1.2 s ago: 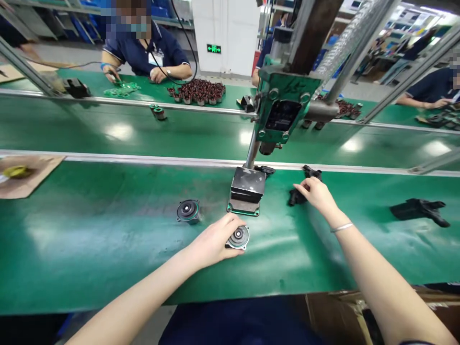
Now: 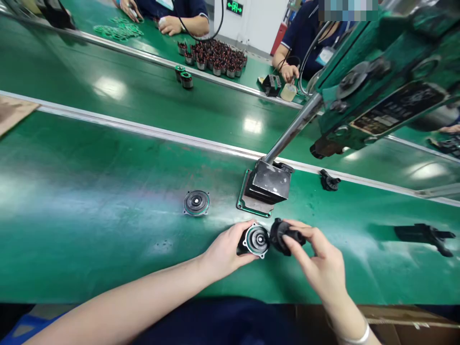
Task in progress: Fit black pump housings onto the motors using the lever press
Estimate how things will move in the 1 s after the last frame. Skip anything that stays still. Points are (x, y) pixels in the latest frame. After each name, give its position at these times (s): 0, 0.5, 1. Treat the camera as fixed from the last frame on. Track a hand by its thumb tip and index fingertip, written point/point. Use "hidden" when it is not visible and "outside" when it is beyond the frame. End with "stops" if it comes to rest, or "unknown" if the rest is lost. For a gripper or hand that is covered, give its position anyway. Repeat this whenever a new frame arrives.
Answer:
black pump housing: (283, 237) (260, 238) (260, 240)
right hand: (287, 240)/(291, 234) (260, 246)/(266, 236) (261, 248)/(267, 238)

